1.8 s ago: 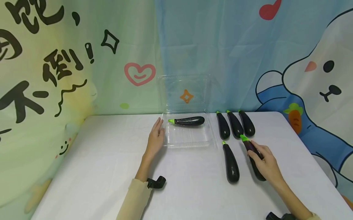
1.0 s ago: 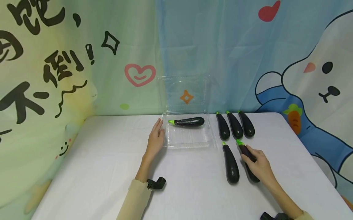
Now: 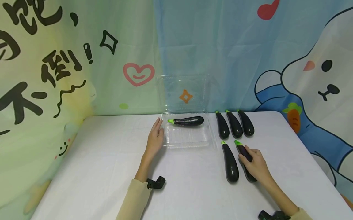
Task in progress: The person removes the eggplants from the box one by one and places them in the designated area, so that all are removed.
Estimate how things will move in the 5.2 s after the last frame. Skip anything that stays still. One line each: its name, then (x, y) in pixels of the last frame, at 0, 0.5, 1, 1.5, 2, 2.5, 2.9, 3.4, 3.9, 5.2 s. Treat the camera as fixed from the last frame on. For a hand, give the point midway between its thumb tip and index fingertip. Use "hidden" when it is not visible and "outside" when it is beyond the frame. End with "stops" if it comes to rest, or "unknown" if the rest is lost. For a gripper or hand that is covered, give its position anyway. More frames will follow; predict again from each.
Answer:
right hand: (246, 149) (246, 149) (246, 149) (247, 149) (248, 139) (227, 134) (215, 133) (201, 128) (189, 124) (182, 124)

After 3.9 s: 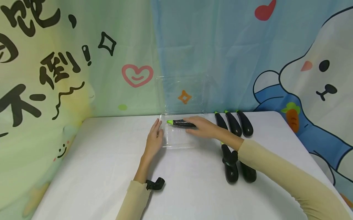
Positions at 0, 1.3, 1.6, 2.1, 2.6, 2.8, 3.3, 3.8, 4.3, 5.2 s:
dark purple eggplant: (186, 123) (184, 124) (183, 127) (183, 127) (185, 122) (190, 120) (199, 127) (213, 135) (230, 140) (242, 144)
right hand: (189, 124) (181, 125) (180, 127) (180, 127) (183, 121) (187, 119) (197, 126) (211, 134) (228, 137) (240, 138)

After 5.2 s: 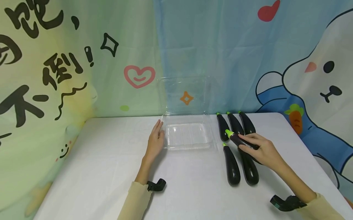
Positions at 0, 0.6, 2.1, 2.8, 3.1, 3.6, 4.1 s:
dark purple eggplant: (244, 145) (250, 147) (260, 154) (263, 159) (263, 160) stops
right hand: (242, 140) (247, 139) (258, 145) (262, 147) (262, 148) (261, 149) (260, 149)

